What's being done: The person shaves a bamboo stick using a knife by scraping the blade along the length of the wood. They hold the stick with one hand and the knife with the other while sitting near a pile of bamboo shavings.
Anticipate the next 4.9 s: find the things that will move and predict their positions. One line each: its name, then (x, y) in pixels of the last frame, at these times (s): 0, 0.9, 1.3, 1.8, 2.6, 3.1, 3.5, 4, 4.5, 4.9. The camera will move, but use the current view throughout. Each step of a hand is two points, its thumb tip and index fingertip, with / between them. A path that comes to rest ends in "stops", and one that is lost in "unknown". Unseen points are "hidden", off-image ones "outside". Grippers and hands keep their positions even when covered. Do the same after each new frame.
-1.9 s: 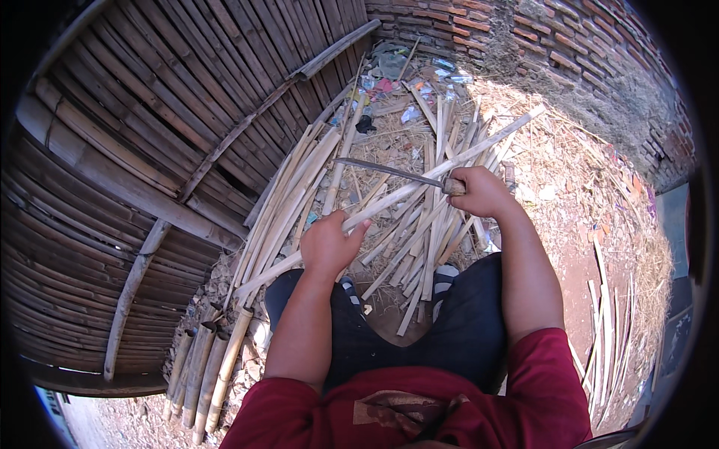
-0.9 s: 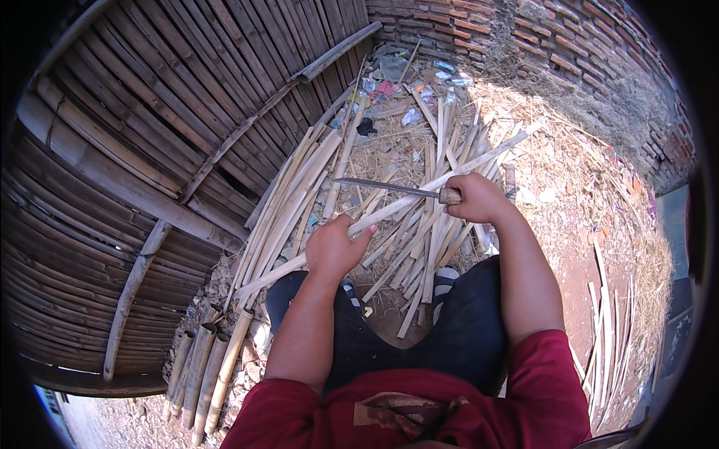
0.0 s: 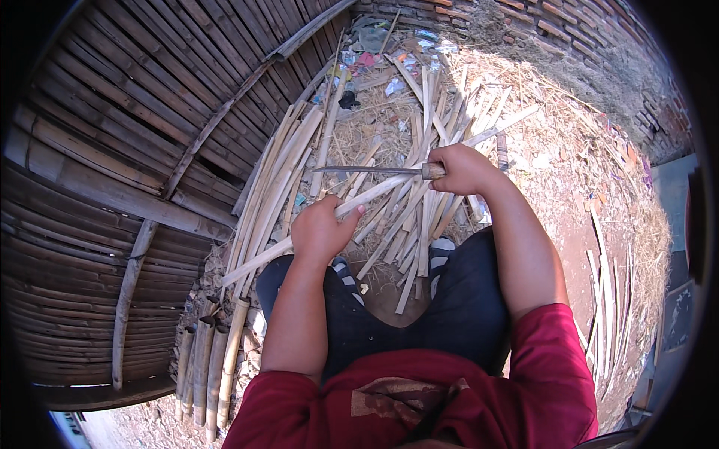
long pale bamboo strip: (380, 189) (379, 192) (376, 196) (371, 213) (371, 203) (368, 177) (375, 181) (373, 185) (375, 188) (373, 192)
long knife with wooden handle: (384, 169) (385, 174) (382, 179) (378, 192) (379, 187) (382, 167) (388, 157) (384, 163) (375, 180) (375, 182)
left hand: (362, 209)/(337, 212) (365, 212)/(339, 214) (368, 214)/(342, 217) (375, 224)/(350, 223) (370, 218)/(344, 216) (361, 204)/(333, 209) stops
right hand: (435, 188)/(436, 168) (433, 192)/(432, 170) (431, 196)/(430, 173) (428, 203)/(421, 180) (427, 201)/(420, 176) (433, 185)/(432, 158) (439, 180)/(439, 156) (437, 183)/(438, 159) (428, 194)/(427, 171) (427, 194)/(425, 171)

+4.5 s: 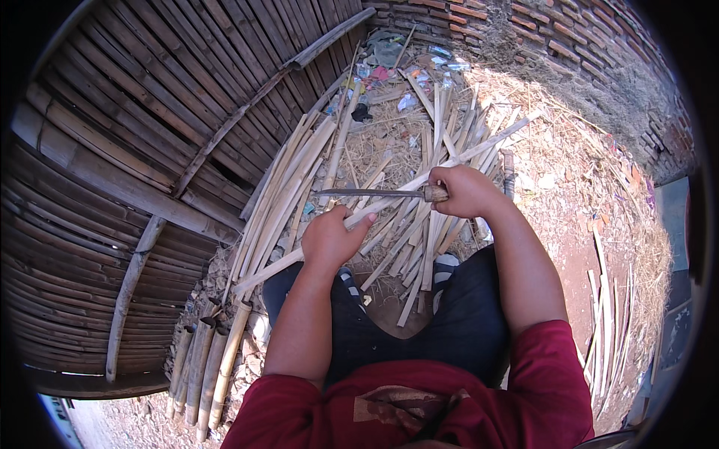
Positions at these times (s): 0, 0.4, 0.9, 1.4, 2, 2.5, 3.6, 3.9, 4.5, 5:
long pale bamboo strip: (386, 201) (384, 205) (383, 209) (380, 217) (379, 228) (376, 242) stops
long knife with wooden handle: (386, 193) (386, 195) (384, 200) (382, 207) (382, 210) (383, 215) (388, 219) (388, 219) (384, 226) (392, 227)
left hand: (374, 218)/(346, 219) (376, 220)/(348, 222) (377, 222)/(349, 225) (381, 228)/(352, 225) (384, 238)/(358, 236) (387, 251)/(360, 244) unknown
right hand: (437, 209)/(437, 188) (436, 210)/(435, 187) (433, 213)/(432, 191) (431, 219)/(428, 197) (430, 222)/(428, 201) (432, 225)/(425, 202) (427, 230)/(419, 205) (426, 230)/(417, 205) (422, 236)/(410, 212) (428, 236)/(421, 213)

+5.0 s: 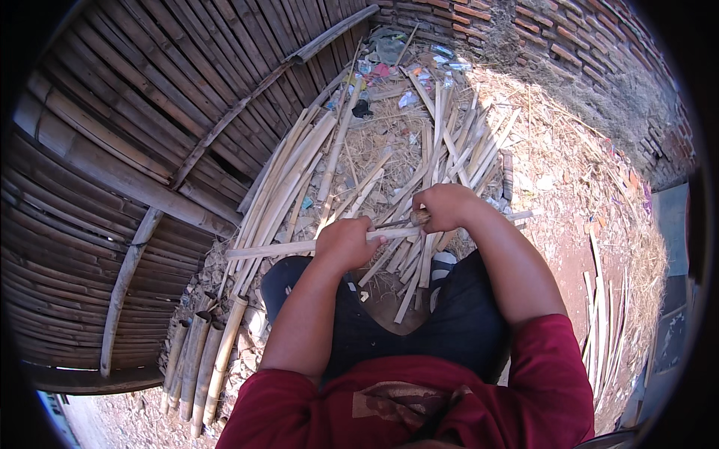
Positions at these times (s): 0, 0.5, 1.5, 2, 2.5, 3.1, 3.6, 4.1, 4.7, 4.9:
long pale bamboo strip: (381, 235) (387, 209) (392, 190) (394, 189) (395, 188) (391, 203) (388, 209) (382, 217) stops
long knife with wooden handle: (393, 223) (398, 181) (392, 181) (393, 178) (404, 166) (401, 185) (398, 193) (393, 204) stops
left hand: (387, 242)/(366, 234) (379, 223)/(356, 225) (372, 212)/(349, 213) (373, 210)/(348, 212) (373, 211)/(348, 211) (376, 217)/(352, 222) (378, 220)/(353, 223) (381, 225)/(357, 226) stops
right hand: (429, 233)/(422, 210) (449, 200)/(448, 182) (448, 198)/(450, 179) (445, 200)/(449, 184) (453, 194)/(457, 179) (447, 205)/(448, 182) (443, 211)/(445, 190) (441, 219)/(441, 196) stops

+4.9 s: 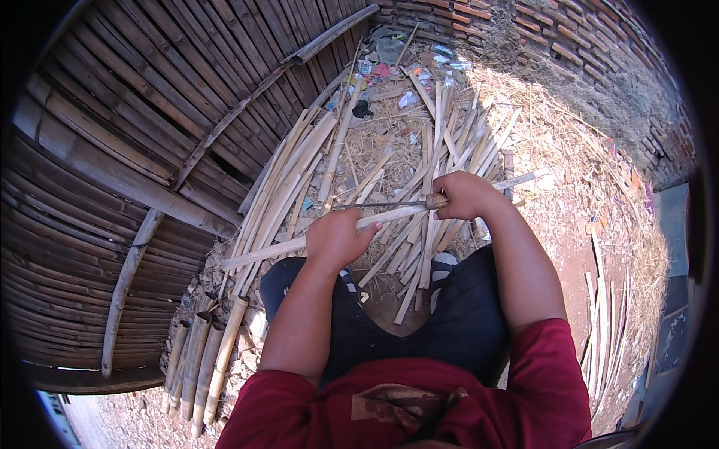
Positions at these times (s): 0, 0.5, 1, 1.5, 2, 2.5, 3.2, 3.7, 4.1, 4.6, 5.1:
long pale bamboo strip: (382, 217) (382, 219) (381, 221) (381, 220) (381, 222) (384, 223) (386, 225) (391, 201) (394, 190) (397, 177) (397, 173)
long knife with wooden handle: (393, 204) (393, 206) (394, 208) (394, 208) (395, 209) (396, 211) (402, 208) (413, 174) (418, 166) (433, 133) (425, 132)
left hand: (379, 226)/(357, 225) (381, 229)/(357, 228) (381, 232)/(358, 229) (381, 231)/(358, 228) (382, 232)/(360, 228) (383, 234)/(360, 228) (380, 234)/(356, 230) (373, 220)/(348, 218) (369, 213)/(345, 212) (366, 207)/(344, 207) (366, 203)/(342, 204)
right hand: (440, 220)/(439, 195) (439, 221)/(437, 197) (438, 223)/(436, 200) (437, 222)/(436, 200) (438, 224)/(439, 203) (437, 226)/(439, 205) (438, 222)/(439, 197) (460, 199)/(464, 176) (467, 191)/(470, 172) (474, 173)/(475, 159) (471, 175)/(471, 159)

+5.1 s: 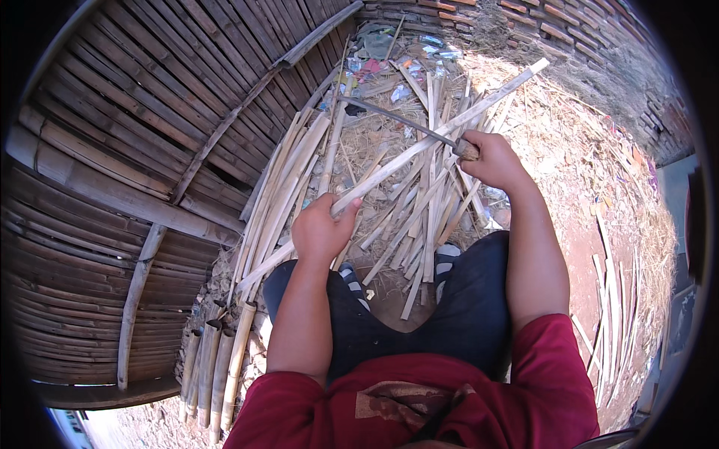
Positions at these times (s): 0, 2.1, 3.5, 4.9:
long knife with wooden handle: (415, 126) (414, 123) (431, 112) (393, 163)
right hand: (465, 165)/(463, 149) (465, 169)/(463, 151) (466, 162)/(465, 144) (445, 187)/(446, 170)

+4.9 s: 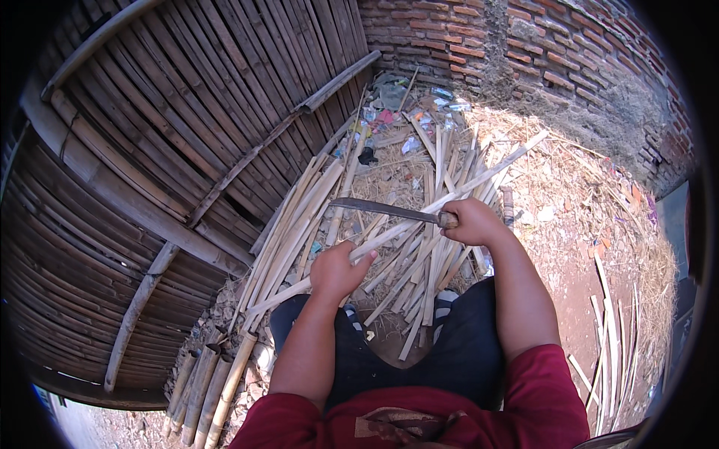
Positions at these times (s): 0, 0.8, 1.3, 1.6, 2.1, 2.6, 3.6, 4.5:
long pale bamboo strip: (398, 229) (389, 245) (388, 251) (387, 254) (391, 258) (395, 233) (395, 226) (393, 236)
long knife with wooden handle: (400, 212) (397, 227) (396, 237) (393, 243) (394, 241) (406, 207) (410, 198) (390, 228)
left hand: (376, 254)/(354, 255) (378, 262)/(356, 261) (381, 266)/(360, 263) (382, 269)/(362, 263) (383, 267)/(364, 265) (375, 253)/(355, 254) (372, 249)/(352, 251) (376, 255)/(355, 256)
right hand: (446, 235)/(448, 220) (442, 247)/(444, 230) (440, 253)/(438, 235) (437, 256)/(439, 240) (437, 255)/(435, 232) (448, 231)/(449, 211) (455, 225)/(456, 206) (440, 243)/(439, 224)

